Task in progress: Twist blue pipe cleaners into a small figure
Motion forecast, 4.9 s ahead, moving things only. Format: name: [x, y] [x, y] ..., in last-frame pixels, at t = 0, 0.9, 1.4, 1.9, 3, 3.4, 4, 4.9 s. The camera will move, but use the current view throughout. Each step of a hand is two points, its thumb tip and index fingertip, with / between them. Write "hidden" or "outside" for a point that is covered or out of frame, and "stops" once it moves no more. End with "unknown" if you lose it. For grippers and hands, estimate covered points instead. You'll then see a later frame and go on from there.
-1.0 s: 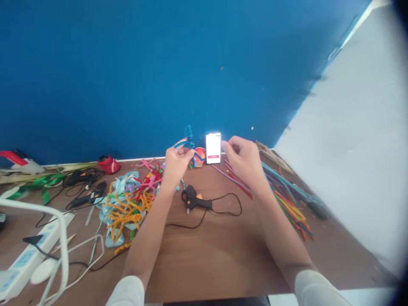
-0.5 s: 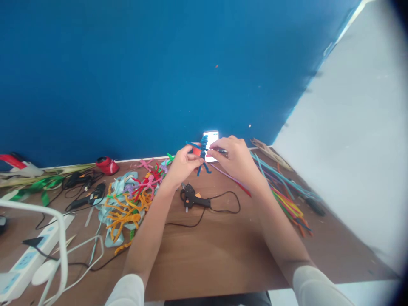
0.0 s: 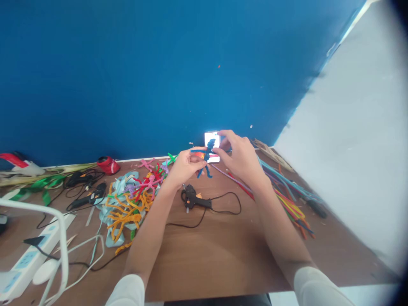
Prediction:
blue pipe cleaner figure: [207, 156] [195, 158] [174, 175] stops
left hand: [210, 162]/[208, 149] [195, 161]/[194, 159] [160, 174]/[161, 176] [187, 155]/[188, 157] [240, 181]/[244, 173] [244, 182]/[246, 173] [246, 189]/[246, 176] [247, 188]/[243, 177]
right hand: [216, 148]/[214, 140] [243, 141]/[237, 136] [258, 160]/[255, 160] [252, 161]/[248, 162] [245, 165]/[244, 164] [251, 165]/[245, 161] [249, 166]/[241, 164] [243, 165]/[244, 167]

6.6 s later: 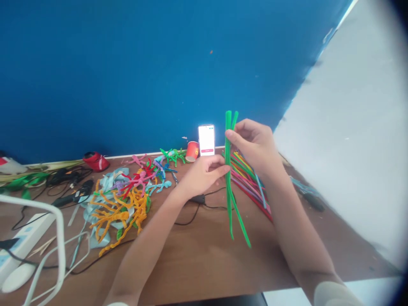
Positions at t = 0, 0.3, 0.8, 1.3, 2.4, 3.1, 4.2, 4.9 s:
pair of green pipe cleaners: [228, 173] [222, 168] [198, 161] [200, 161] [202, 151] [210, 152] [206, 153] [209, 151]
single green pipe cleaner: [230, 177] [224, 170] [263, 149] [247, 175] stops
left hand: [235, 169]/[229, 173] [230, 167]/[222, 168] [205, 154]/[198, 155] [208, 161]/[203, 160] [206, 156]/[205, 158] [215, 158]/[215, 157] [212, 151]/[208, 155] [212, 150]/[212, 155]
right hand: [224, 132]/[233, 139] [214, 146]/[226, 154] [242, 122]/[241, 137] [220, 145]/[221, 152] [209, 151]/[209, 160] [220, 156]/[213, 157] [218, 156]/[219, 163] [215, 156]/[219, 163]

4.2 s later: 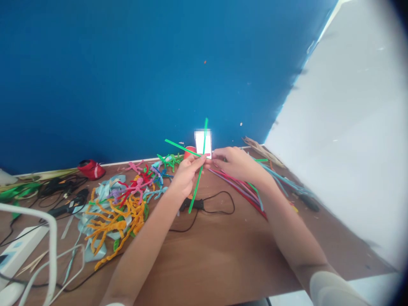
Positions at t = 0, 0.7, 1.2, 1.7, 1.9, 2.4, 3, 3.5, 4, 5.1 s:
pair of green pipe cleaners: [203, 158] [206, 156] [203, 156] [211, 181] [207, 167] [206, 162] [204, 154] [206, 154] [207, 158] [201, 156]
left hand: [210, 155]/[205, 159] [210, 155]/[210, 160] [207, 155]/[202, 160] [213, 180]/[204, 185] [213, 170]/[207, 178] [209, 158]/[202, 165] [207, 154]/[205, 157] [208, 153]/[206, 157] [210, 156]/[204, 154] [203, 155]/[199, 156]
right hand: [216, 160]/[217, 167] [212, 160]/[217, 167] [207, 160]/[217, 167] [222, 169]/[221, 170] [217, 167]/[215, 167] [217, 163]/[225, 161] [221, 152]/[222, 152] [211, 154]/[212, 162] [214, 156]/[211, 162] [206, 157]/[202, 163]

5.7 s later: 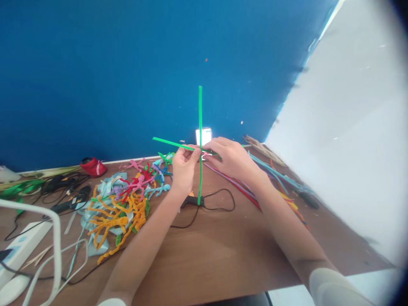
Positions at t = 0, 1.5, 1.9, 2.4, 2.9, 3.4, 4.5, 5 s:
pair of green pipe cleaners: [201, 150] [203, 152] [195, 150] [195, 150] [198, 151] [197, 152] [188, 149] [172, 141]
left hand: [201, 148]/[196, 149] [204, 152]/[193, 152] [196, 149]/[186, 151] [196, 149]/[187, 152] [198, 150]/[189, 150] [198, 150]/[196, 155] [185, 150]/[187, 146] [170, 144]/[171, 138]
right hand: [205, 156]/[202, 153] [204, 146]/[203, 150] [200, 151]/[191, 145] [199, 152]/[194, 151] [200, 152]/[200, 158] [204, 148]/[204, 148] [206, 155]/[207, 146] [203, 160]/[213, 143]

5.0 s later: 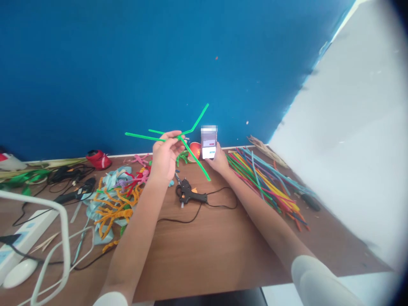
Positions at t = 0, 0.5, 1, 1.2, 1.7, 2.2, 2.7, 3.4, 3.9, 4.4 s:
pair of green pipe cleaners: [180, 138] [137, 194] [151, 243] [155, 252] [163, 246] stops
smartphone: [209, 142] [207, 145] [204, 147] [204, 147] [203, 148] [202, 149] [201, 150] hidden hidden hidden
left hand: [178, 140]/[179, 134] [136, 196]/[137, 190] [148, 244]/[150, 237] [151, 254]/[152, 248] [158, 250]/[140, 231] [151, 248]/[131, 234] [151, 249]/[131, 235] outside/[186, 242] [187, 286]/[195, 263] outside/[206, 287]
right hand: [207, 158]/[217, 142] [207, 155]/[219, 142] [210, 160]/[218, 141] [210, 158]/[215, 142] [208, 149]/[211, 145] [201, 150]/[223, 140] [199, 148]/[221, 139] [196, 248]/[253, 196] [230, 266]/[226, 244] [245, 283]/[242, 258]

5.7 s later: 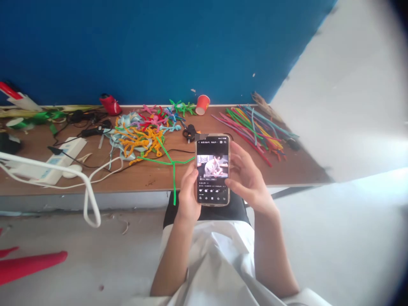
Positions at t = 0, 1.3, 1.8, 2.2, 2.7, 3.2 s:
smartphone: [213, 170] [220, 171] [209, 168] [208, 168] [209, 167] [205, 166]
left hand: [196, 169]/[205, 161] [206, 170]/[213, 163] [193, 167]/[202, 160] [193, 166]/[201, 161] [191, 167]/[200, 160] [188, 167]/[198, 159]
right hand: [226, 179]/[231, 143] [214, 157]/[234, 136] [226, 185]/[227, 151] [222, 189]/[225, 152] [235, 178]/[237, 149] [205, 208]/[204, 207]

